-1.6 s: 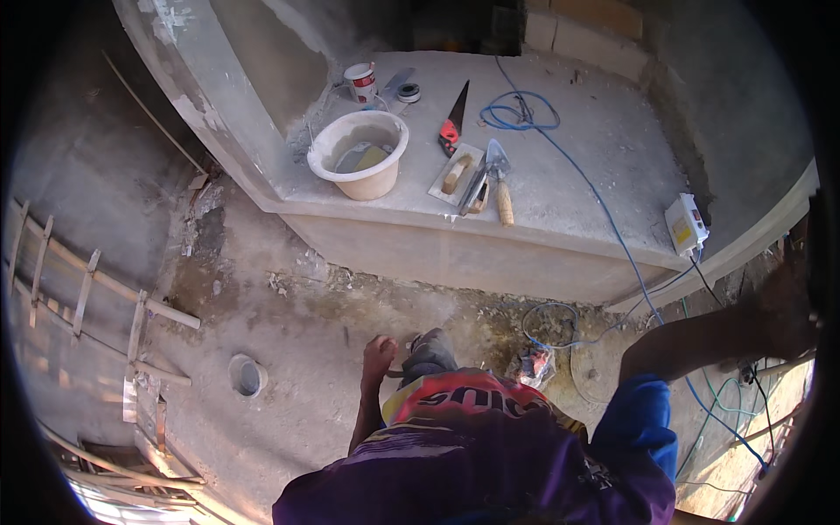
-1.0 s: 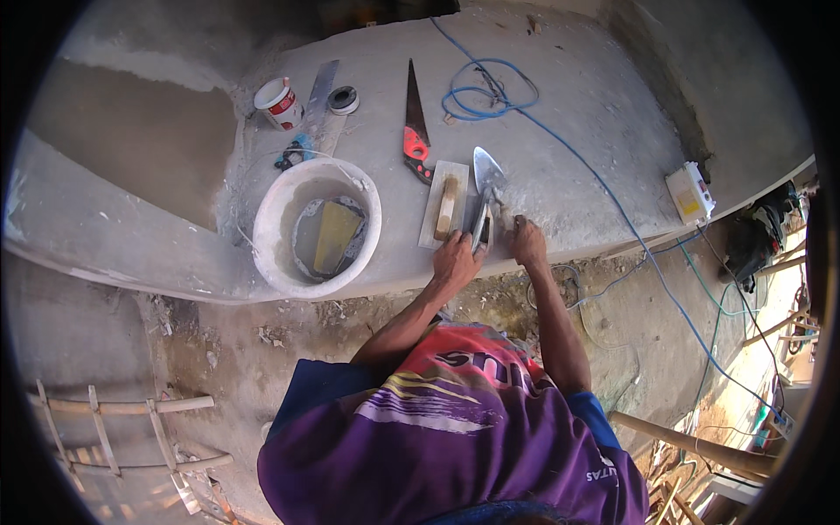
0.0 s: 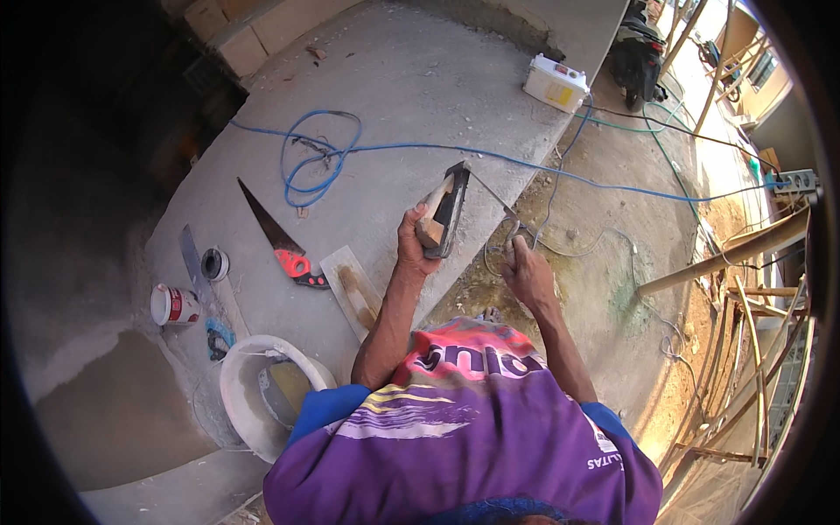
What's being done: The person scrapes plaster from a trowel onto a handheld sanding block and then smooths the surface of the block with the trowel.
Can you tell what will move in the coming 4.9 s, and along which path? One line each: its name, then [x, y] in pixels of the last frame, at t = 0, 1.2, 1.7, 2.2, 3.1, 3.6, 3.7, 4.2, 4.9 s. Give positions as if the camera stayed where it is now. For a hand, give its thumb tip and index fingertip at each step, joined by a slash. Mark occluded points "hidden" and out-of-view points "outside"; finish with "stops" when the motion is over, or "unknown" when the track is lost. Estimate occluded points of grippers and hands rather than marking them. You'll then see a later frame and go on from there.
pointed metal trowel with wooden handle: [497, 199] [501, 257] [504, 193] [504, 200] [487, 246] [477, 239] [474, 271] [481, 226] [481, 217]
dark rectangular block float with wooden handle: [444, 211] [439, 184] [450, 208] [439, 199] [407, 193] [404, 192] [397, 196] [395, 193] [397, 201]
left hand: [416, 202]/[441, 202] [413, 187]/[444, 171] [426, 202]/[452, 193] [424, 194]/[436, 185] [391, 194]/[394, 174] [381, 194]/[380, 174] [380, 193]/[380, 173] [373, 197]/[371, 178] [378, 202]/[373, 186]
right hand: [506, 268]/[516, 253] [519, 299]/[529, 291] [511, 241]/[523, 233] [529, 257]/[535, 250] [525, 284]/[531, 277] [515, 279]/[520, 272] [521, 291]/[525, 283] [514, 275]/[521, 267] [526, 261]/[529, 254]

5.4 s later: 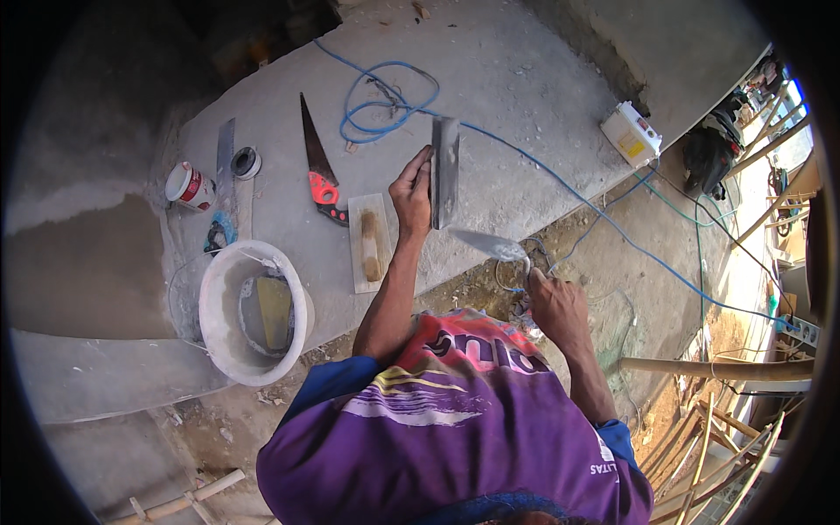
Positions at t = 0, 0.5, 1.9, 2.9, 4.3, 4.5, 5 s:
pointed metal trowel with wooden handle: [500, 247] [525, 243] [508, 207] [498, 216] [480, 258] [479, 257] [491, 254]
dark rectangular block float with wooden handle: [445, 172] [449, 182] [447, 258] [435, 247] [427, 229] [432, 229] [441, 241]
left hand: [426, 163]/[426, 146] [436, 174]/[442, 160] [433, 248]/[441, 234] [421, 221]/[438, 214] [431, 262]/[428, 214] [440, 259]/[437, 216] [450, 253]/[444, 232]
right hand: [538, 286]/[539, 283] [544, 294]/[553, 282] [515, 253]/[526, 252] [534, 244]/[536, 235] [498, 287]/[517, 295] [498, 287]/[512, 289] [510, 271]/[521, 279]

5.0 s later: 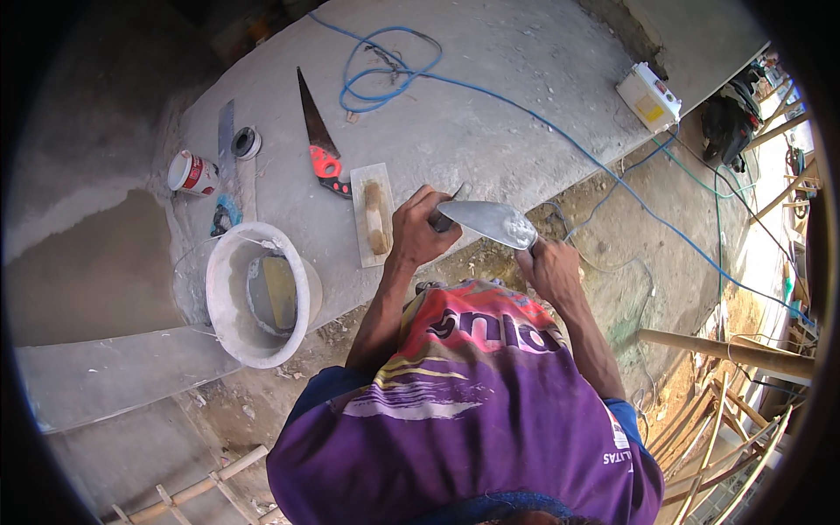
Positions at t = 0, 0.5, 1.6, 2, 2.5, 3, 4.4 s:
pointed metal trowel with wooden handle: [501, 224] [556, 211] [520, 253] [568, 225] [509, 264] [571, 224] [571, 165]
dark rectangular block float with wooden handle: [446, 213] [451, 233] [475, 264] [478, 275] [467, 273] [465, 257] [489, 254]
left hand: [456, 225]/[449, 203] [462, 236]/[458, 227] [485, 290]/[487, 257] [484, 306]/[490, 271] [477, 292]/[483, 257] [469, 289]/[470, 257] [488, 274]/[493, 232]
right hand: [521, 243]/[534, 251] [553, 243]/[564, 256] [533, 273]/[546, 276] [570, 251]/[576, 268] [526, 283]/[538, 287] [571, 251]/[576, 268] [521, 233]/[514, 237]

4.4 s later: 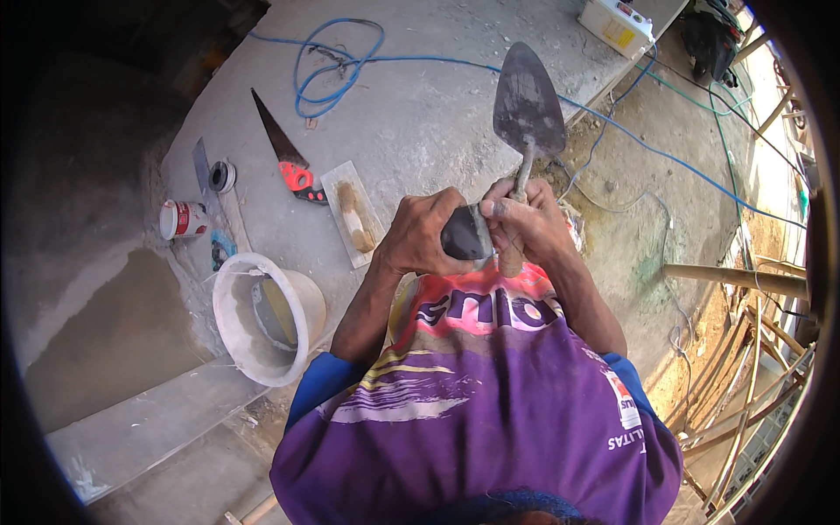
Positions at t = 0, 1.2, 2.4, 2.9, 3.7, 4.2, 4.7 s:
pointed metal trowel with wooden handle: [529, 118] [480, 232] [464, 203] [458, 202] [463, 222] [470, 216] [457, 212]
dark rectangular block float with wooden handle: [465, 234] [446, 228] [447, 228] [450, 224] [451, 228] [455, 223] [444, 228]
left hand: [470, 254]/[462, 210] [453, 228]/[439, 220] [452, 231]/[441, 224] [456, 228]/[440, 221] [457, 230]/[441, 224] [459, 227]/[444, 220] [446, 235]/[437, 217]
right hand: [488, 207]/[483, 212] [487, 268]/[501, 269] [474, 240]/[485, 264] [474, 254]/[484, 253] [465, 263]/[476, 267] [469, 258]/[474, 254] [461, 256]/[469, 255]

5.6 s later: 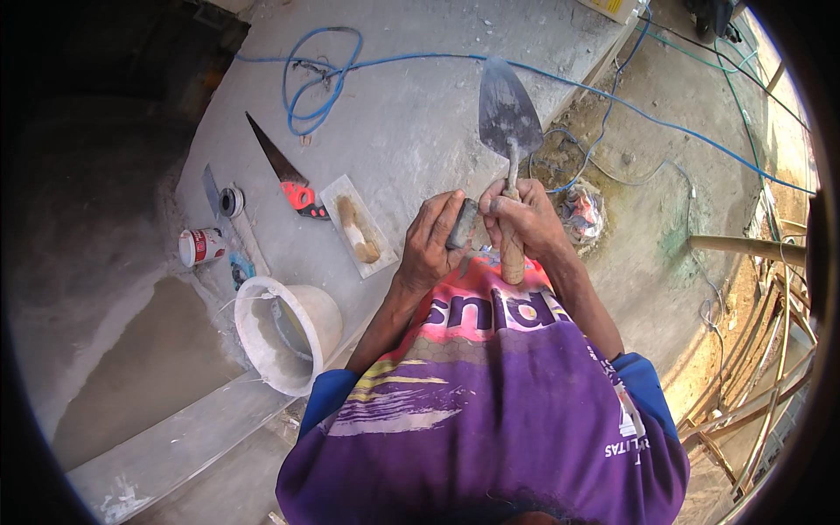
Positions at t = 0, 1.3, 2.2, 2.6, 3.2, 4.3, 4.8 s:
pointed metal trowel with wooden handle: [509, 122] [442, 200] [497, 128] [523, 113] [488, 194] [514, 216] [568, 149]
dark rectangular block float with wooden handle: [462, 224] [456, 237] [431, 233] [451, 192] [441, 161] [452, 177] [461, 215]
left hand: [471, 231]/[460, 191] [462, 244]/[467, 212] [445, 224]/[445, 211] [462, 180]/[455, 175] [456, 173]/[430, 151] [475, 200]/[453, 161] [470, 253]/[464, 207]
right hand: [483, 201]/[484, 210] [481, 230]/[485, 220] [473, 211]/[472, 215] [496, 175]/[501, 184] [513, 218]/[516, 204] [531, 227]/[531, 213] [562, 173]/[572, 185]

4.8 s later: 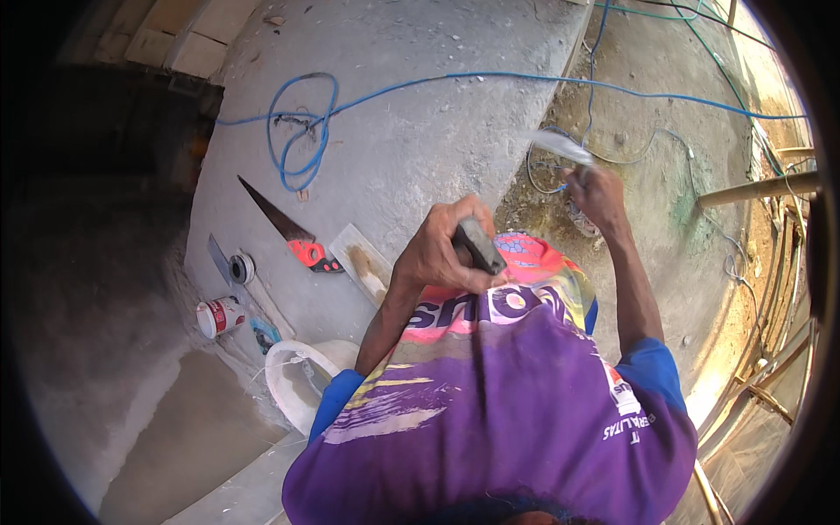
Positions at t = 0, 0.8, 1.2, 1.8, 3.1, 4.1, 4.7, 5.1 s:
pointed metal trowel with wooden handle: [567, 148] [475, 182] [507, 134] [547, 129] [500, 145] [494, 167] stops
dark rectangular block float with wooden handle: [478, 245] [481, 211] [450, 207] [445, 205] [422, 244] [448, 221] stops
left hand: [495, 282]/[479, 236] [494, 224]/[486, 193] [489, 204]/[465, 192] [488, 201]/[462, 183] [459, 204]/[450, 194] [493, 193]/[479, 186] stops
right hand: [567, 175]/[579, 184] [511, 208]/[512, 207] [508, 196]/[507, 194] [526, 194]/[529, 198] [525, 222]/[521, 197] [515, 236]/[526, 224] [519, 234]/[531, 226] [515, 236]/[525, 231]

